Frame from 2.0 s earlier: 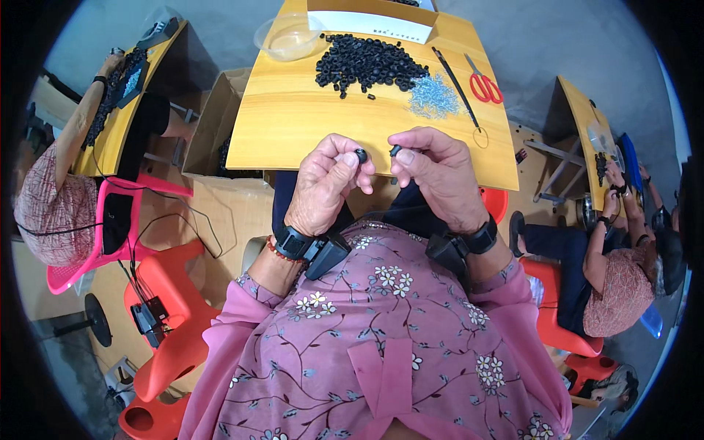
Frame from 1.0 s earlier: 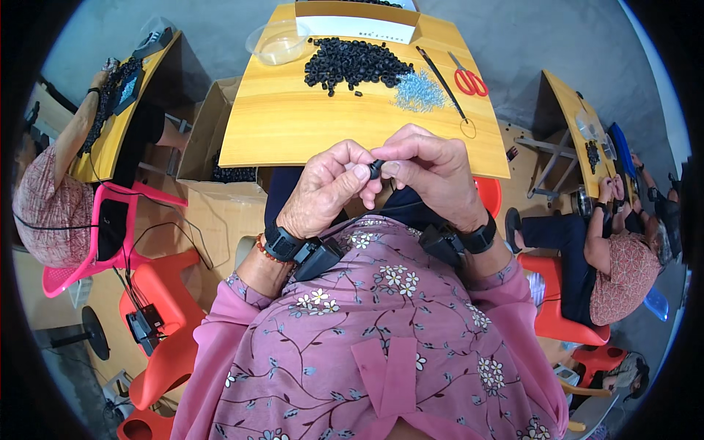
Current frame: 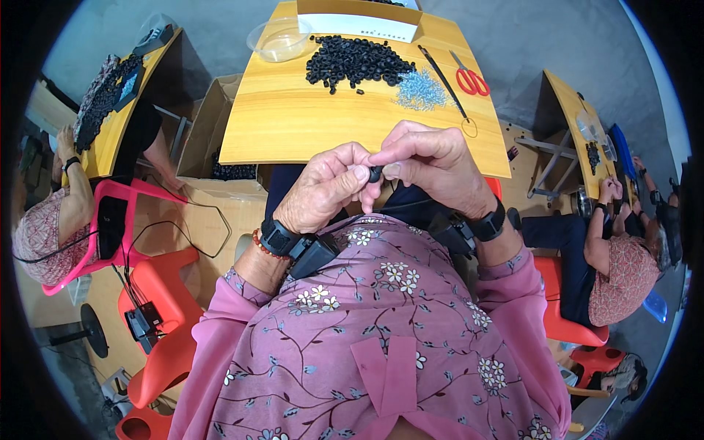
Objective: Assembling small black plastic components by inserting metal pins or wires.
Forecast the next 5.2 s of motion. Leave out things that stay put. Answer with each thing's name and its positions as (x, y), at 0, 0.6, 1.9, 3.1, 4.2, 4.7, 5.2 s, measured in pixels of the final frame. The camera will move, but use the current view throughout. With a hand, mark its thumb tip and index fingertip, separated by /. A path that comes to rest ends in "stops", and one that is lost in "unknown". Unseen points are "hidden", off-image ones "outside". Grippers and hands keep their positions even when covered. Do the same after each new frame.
black plastic outer shell: (374, 175) (373, 177) (367, 175) (365, 164) (359, 165) (354, 165) (350, 164)
black plastic insert: (378, 168) (376, 171) (370, 166) (367, 157) (361, 159) (356, 157) (352, 156)
left hand: (363, 167)/(374, 174) (361, 167)/(373, 175) (358, 167)/(366, 173) (353, 158)/(360, 165) (345, 159)/(361, 163) (347, 159)/(356, 165) (339, 154)/(354, 157)
right hand: (388, 172)/(378, 162) (385, 171)/(376, 163) (377, 171)/(369, 163) (375, 164)/(371, 152) (361, 177)/(373, 162) (360, 178)/(367, 164) (355, 176)/(356, 158)

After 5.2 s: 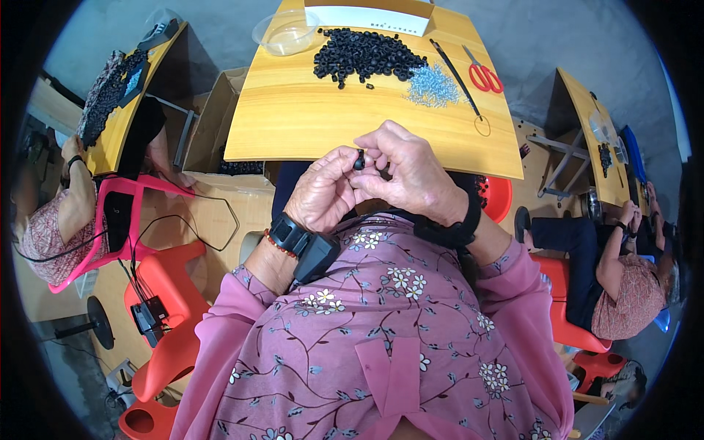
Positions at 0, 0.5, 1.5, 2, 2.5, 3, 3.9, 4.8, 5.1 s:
black plastic outer shell: (359, 163) (369, 161) hidden hidden hidden (360, 161) (362, 159) (373, 173) (372, 164)
black plastic insert: (361, 154) (370, 157) hidden hidden hidden (363, 160) (364, 154) (374, 169) (373, 161)
left hand: (347, 152)/(362, 156) (355, 154)/(371, 159) (358, 160)/(363, 166) (350, 154)/(357, 160) (358, 160)/(364, 167) (349, 154)/(355, 157) (347, 154)/(361, 157) (361, 167)/(369, 171) (363, 163)/(370, 162)
right hand: (363, 176)/(365, 157) (368, 175)/(377, 161) (363, 180)/(373, 166) (358, 170)/(369, 159) (365, 183)/(377, 171) (358, 178)/(368, 163) (364, 172)/(373, 159) (373, 187)/(381, 174) (384, 171)/(370, 152)

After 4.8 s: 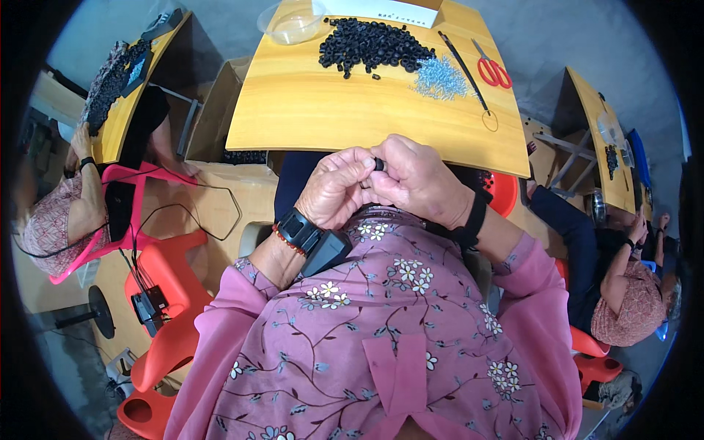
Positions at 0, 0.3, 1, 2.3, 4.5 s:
black plastic outer shell: (378, 165) (377, 156) (377, 157) (371, 156) (365, 154)
black plastic insert: (380, 162) (379, 153) (381, 153) hidden (367, 151)
left hand: (366, 159)/(375, 164) (368, 155)/(375, 154) (368, 152)/(373, 158) (365, 151)/(369, 150) (355, 148)/(363, 154)
right hand: (377, 179)/(386, 167) (390, 164)/(375, 144) (391, 156)/(377, 148) (385, 160)/(368, 141) (364, 170)/(369, 152)

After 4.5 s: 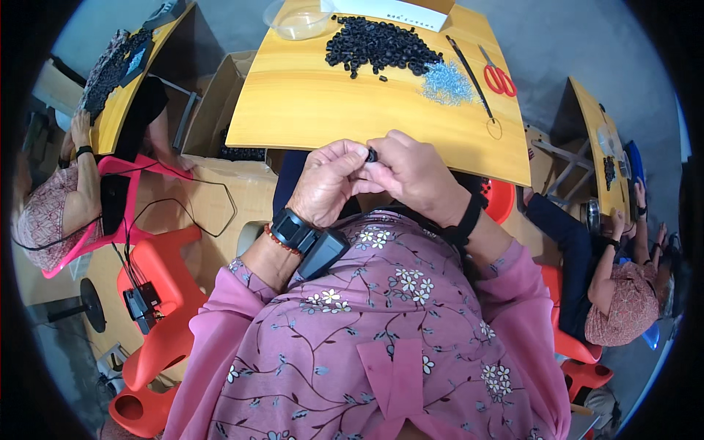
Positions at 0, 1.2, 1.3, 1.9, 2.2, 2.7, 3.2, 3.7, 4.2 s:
black plastic outer shell: (371, 156) (205, 103) (205, 103) hidden hidden hidden hidden hidden hidden
black plastic insert: (373, 153) (205, 100) (205, 100) hidden hidden hidden hidden hidden hidden
black plastic outer shell: hidden hidden hidden hidden (397, 72) (377, 99) (368, 138) (355, 141) (353, 139)
left hand: (361, 149)/(369, 156) (197, 106)/(201, 105) (199, 107)/(202, 106) (198, 109)/(202, 109) (201, 108)/(199, 106) (323, 112)/(330, 97) (366, 140)/(369, 136) (352, 141)/(359, 132) (352, 139)/(357, 132)
right hand: (370, 172)/(375, 154) (400, 87)/(401, 76) (397, 84)/(398, 75) (407, 70)/(403, 63) (402, 74)/(400, 68) (380, 111)/(383, 100) (419, 145)/(418, 135) (422, 95)/(422, 92) (413, 120)/(415, 115)

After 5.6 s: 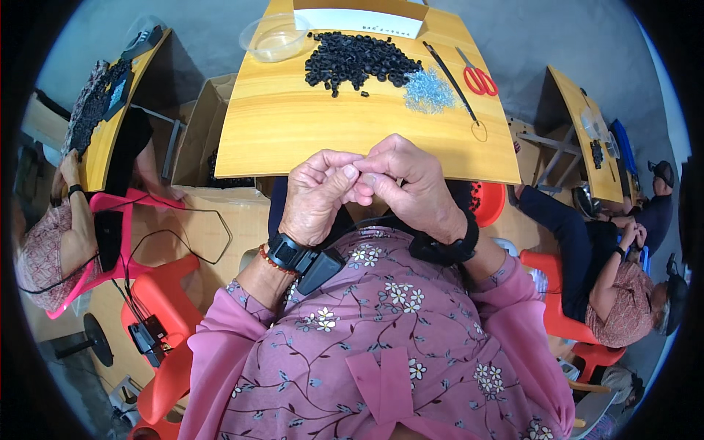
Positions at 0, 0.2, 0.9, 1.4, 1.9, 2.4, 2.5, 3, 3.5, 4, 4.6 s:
black plastic outer shell: hidden (353, 162) (340, 154) (344, 157) (345, 157) (349, 153) (353, 153) (348, 154) (351, 161) (337, 154) (340, 156)
black plastic insert: (365, 93) (365, 93) (364, 102) (352, 154) (362, 151) (357, 152) (360, 150) (361, 148) (358, 158) (351, 142) (343, 153)
left hand: (350, 166)/(356, 159) (345, 161)/(350, 158) (339, 157)/(345, 144) (341, 161)/(345, 149) (343, 161)/(346, 151) (351, 156)/(353, 148) (352, 157)/(354, 149) (351, 159)/(352, 148) (349, 165)/(352, 155) (339, 157)/(341, 146) (335, 156)/(343, 155)
right hand: (372, 175)/(364, 167) (379, 156)/(369, 140) (372, 107)/(372, 106) (362, 162)/(361, 151) (365, 160)/(366, 154) (361, 158)/(359, 150) (362, 158)/(361, 149) (366, 154)/(365, 147) (365, 166)/(363, 159) (357, 152)/(346, 142) (354, 158)/(339, 144)

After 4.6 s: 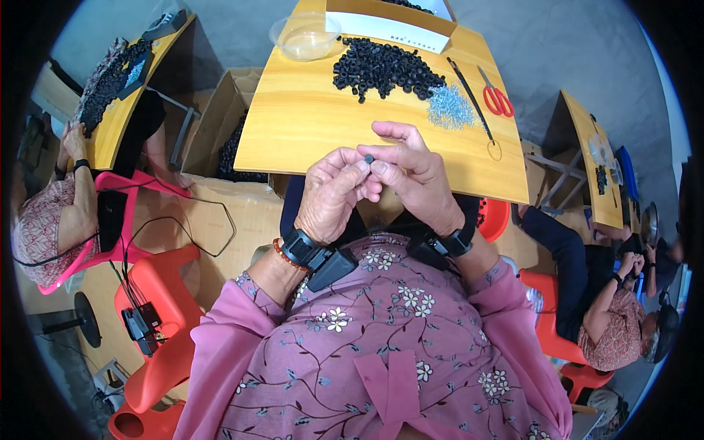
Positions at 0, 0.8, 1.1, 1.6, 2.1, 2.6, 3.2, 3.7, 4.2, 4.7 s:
black plastic outer shell: (366, 161) (372, 164) (378, 169) (379, 171) (379, 173) (380, 174) (384, 174) (385, 176) (386, 180) (385, 182)
black plastic insert: (371, 158) (377, 162) (382, 163) (390, 164) (386, 166) (386, 170) (390, 169) (392, 169) (391, 175) (391, 177)
left hand: (361, 160)/(369, 160) (366, 165)/(370, 168) (374, 171)/(378, 167) (379, 177)/(377, 163) (384, 179)/(377, 164) (386, 180)/(378, 164) (383, 181)/(378, 170) (380, 180)/(380, 169) (379, 182)/(379, 172) (383, 184)/(384, 173)
right hand: (380, 164)/(366, 149) (387, 168)/(378, 153) (393, 165)/(385, 156) (399, 168)/(393, 158) (395, 172)/(390, 163) (395, 174)/(391, 167) (398, 175)/(391, 166) (400, 173)/(392, 163) (400, 179)/(394, 169) (401, 181)/(392, 173)

